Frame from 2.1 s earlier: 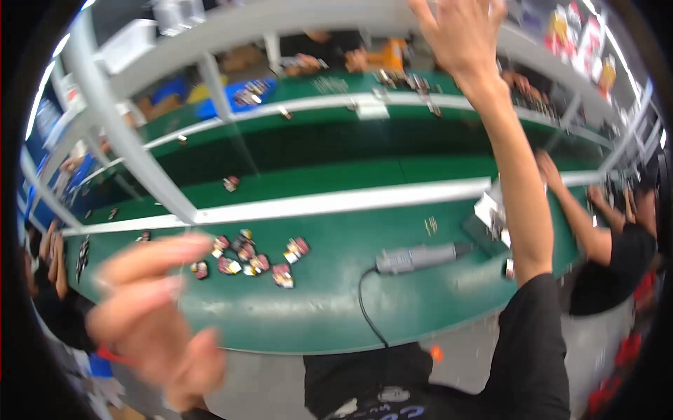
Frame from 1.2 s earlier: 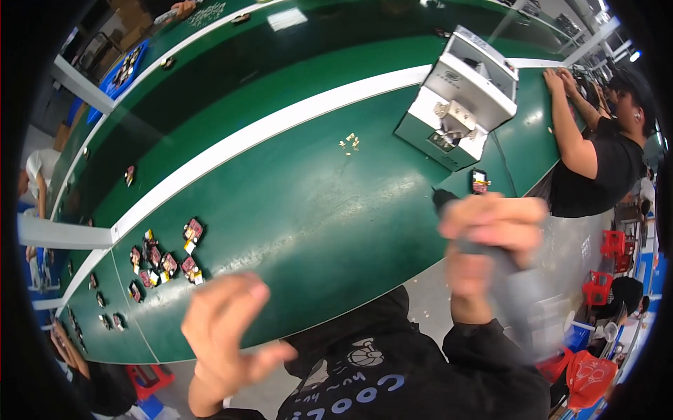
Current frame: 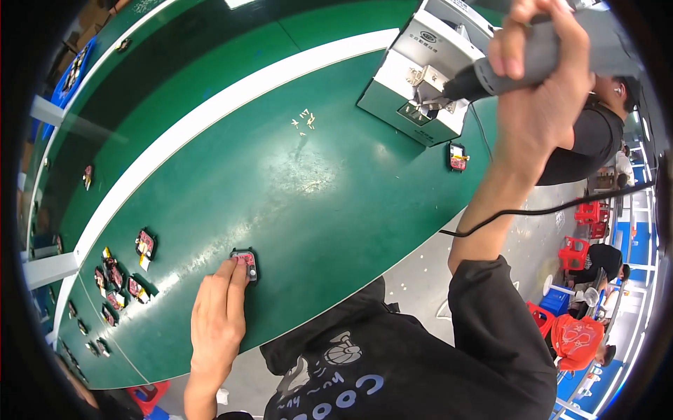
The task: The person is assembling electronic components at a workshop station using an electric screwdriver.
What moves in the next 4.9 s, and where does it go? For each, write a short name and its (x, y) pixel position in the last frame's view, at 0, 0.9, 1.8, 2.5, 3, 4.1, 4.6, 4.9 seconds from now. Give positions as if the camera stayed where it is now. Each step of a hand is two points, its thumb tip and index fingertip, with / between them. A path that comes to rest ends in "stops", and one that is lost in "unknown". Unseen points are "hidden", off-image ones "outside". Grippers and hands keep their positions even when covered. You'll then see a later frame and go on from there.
grey electric screwdriver: (536, 58) (427, 174) (334, 226) (379, 271) (340, 280) (211, 275) (211, 276) (202, 281)
black watch case with red circuit board: (244, 265) (269, 244) (265, 236) (241, 257) stops
black watch case with red circuit board: (145, 245) (145, 245) (145, 245) (222, 259) (224, 261) (224, 264) (222, 268) (219, 268)
left hand: (240, 290)/(238, 263) (264, 268)/(264, 252) (272, 264)/(271, 246) (219, 296)/(208, 275) (220, 291)/(213, 273) (219, 286)/(214, 279) stops
right hand: (563, 8)/outside (534, 108)/(466, 91) (435, 224)/(378, 170) (490, 363)/(448, 278) (407, 379)/(339, 293) (168, 291)/(160, 262) (162, 290)/(162, 256) (139, 302)/(155, 269)

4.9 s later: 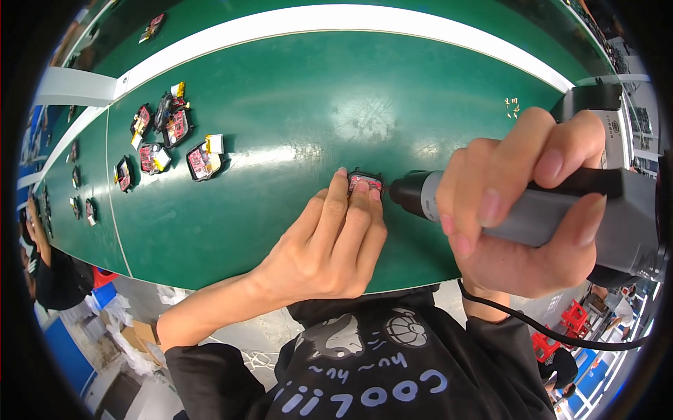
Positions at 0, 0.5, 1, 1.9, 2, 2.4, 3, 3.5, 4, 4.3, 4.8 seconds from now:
grey electric screwdriver: (526, 208) (524, 198) (603, 201) (619, 251) (613, 248) (607, 241) (607, 257) (601, 244) (589, 234) (585, 230) (577, 226)
black watch case with red circuit board: (434, 190) (434, 190) (434, 190) (434, 190) (434, 190) (434, 190) (455, 196) stops
black watch case with red circuit board: (365, 186) (362, 187) (346, 75) outside outside outside outside outside hidden hidden hidden
black watch case with red circuit board: hidden hidden hidden outside (342, 15) (239, 89) stops
left hand: (357, 210)/(357, 198) (354, 210)/(351, 202) (322, 108)/(334, 84) outside (347, 27)/outside (407, 228)/(408, 184) (428, 220)/(458, 189) (430, 203)/(439, 198) (432, 206)/(436, 201) stops
right hand: (598, 210)/(539, 166) (509, 148)/(493, 150) unknown

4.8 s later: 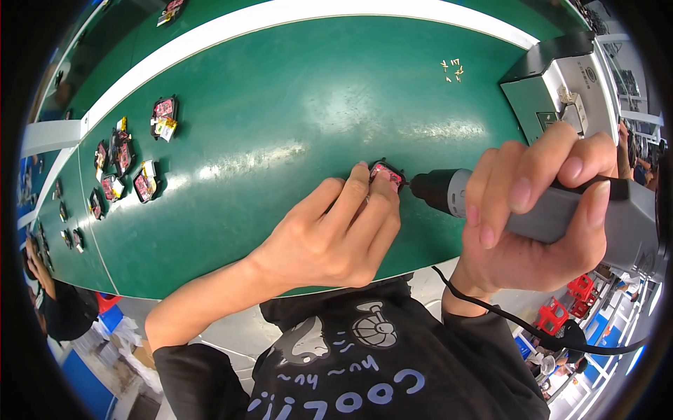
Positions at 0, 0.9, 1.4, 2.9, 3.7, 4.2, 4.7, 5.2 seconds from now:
grey electric screwdriver: (536, 207) (544, 212) (546, 215) (553, 211) (562, 217) (576, 188) (560, 205) (570, 241)
left hand: (370, 197)/(372, 188) (374, 199)/(373, 186) (373, 201)/(378, 189) (372, 205)/(380, 189) (370, 199)/(372, 194) (373, 194)/(373, 197) (372, 204)/(373, 194) (362, 219)/(380, 193)
right hand: (609, 194)/(573, 168) (626, 203)/(588, 182) (625, 199)/(584, 178) (598, 169)/(557, 157) (575, 175)/(545, 173) (546, 137)/(517, 128) (557, 166)/(539, 166) (617, 286)/(604, 238)

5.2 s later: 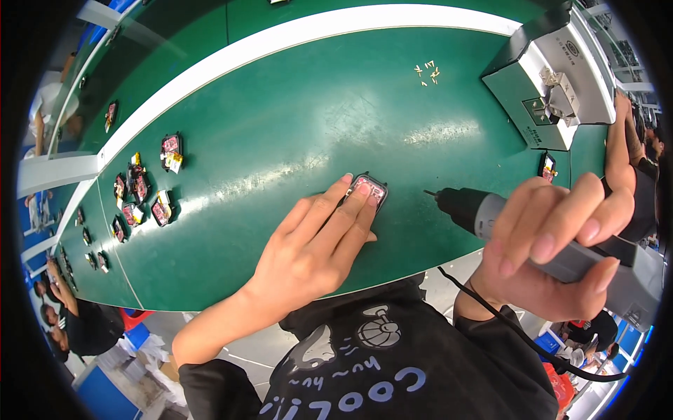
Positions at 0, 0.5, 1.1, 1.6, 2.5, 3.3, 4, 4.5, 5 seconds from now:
grey electric screwdriver: (547, 239) (571, 228) hidden (626, 78) (471, 163) (448, 160) (445, 160) (452, 158) (463, 162)
black watch case with red circuit board: (367, 193) (410, 8) outside stops
black watch case with red circuit board: (277, 2) (277, 2) (275, 2) (277, 189) (338, 182) stops
left hand: (356, 229)/(367, 204) (379, 59)/(408, 13) (294, 2)/outside (288, 214)/(294, 174) (323, 196)/(322, 197) (326, 190)/(321, 198) stops
right hand: (607, 287)/(589, 233) (555, 218)/(543, 191) unknown

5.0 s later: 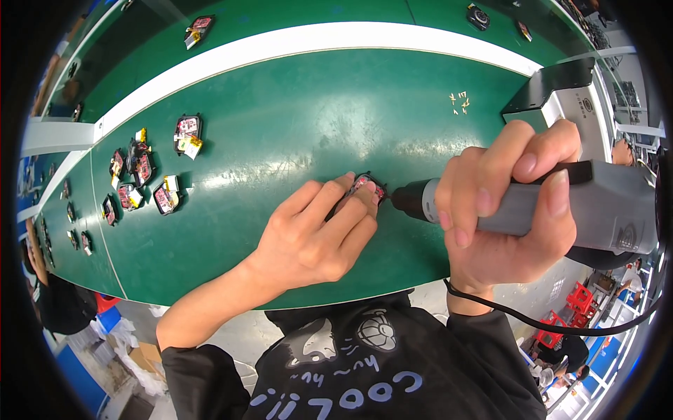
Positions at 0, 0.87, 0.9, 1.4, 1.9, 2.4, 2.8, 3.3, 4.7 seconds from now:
grey electric screwdriver: (526, 205) (525, 222) (526, 225) (569, 294) (560, 266) (580, 231) (622, 262) hidden (644, 167)
black watch case with red circuit board: (367, 192) (368, 188) (367, 188) (375, 192) (486, 100) (547, 47) (547, 47) (547, 47) hidden
black watch case with red circuit board: (77, 111) (77, 111) (77, 111) (77, 111) (209, 34) (266, 21) (294, 168) hidden (355, 208)
left hand: (358, 204)/(353, 211) (356, 204)/(355, 207) (357, 204)/(356, 207) (341, 208)/(353, 194) outside (277, 25)/outside (292, 203)/(299, 174) (344, 191)/(362, 168) (318, 229)/(346, 208)
right hand: (572, 178)/(530, 171) (504, 185)/(493, 185) (502, 191)/(493, 190) (598, 321)/(594, 300) (582, 273)/(578, 260) (588, 218)/(589, 207) (634, 324)/(647, 279) unknown

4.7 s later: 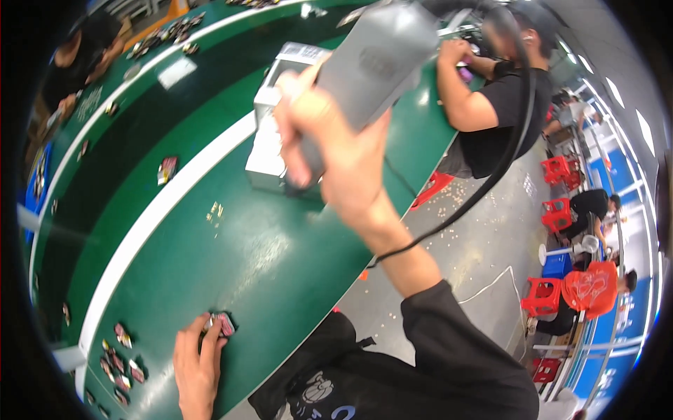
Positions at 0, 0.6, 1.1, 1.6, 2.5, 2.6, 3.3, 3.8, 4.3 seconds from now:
grey electric screwdriver: (352, 94) (368, 115) (352, 93) (316, 152) (326, 118) (321, 113) (254, 298) (251, 302) (242, 311)
black watch case with red circuit board: (222, 323) (232, 324) (246, 321) (245, 312) (246, 307) stops
left hand: (221, 345)/(218, 326) (239, 342)/(236, 322) (241, 342)/(243, 324) (246, 329)/(244, 319) (247, 322)/(244, 313) (249, 323)/(246, 313) stops
right hand: (287, 86)/(297, 103) (307, 117)/(311, 119) (323, 50)/(318, 74) (325, 85)/(295, 110) (354, 51)/(330, 93) (352, 49)/(327, 92) (267, 273)/(242, 276) (248, 277)/(239, 283) (227, 307)/(241, 296)

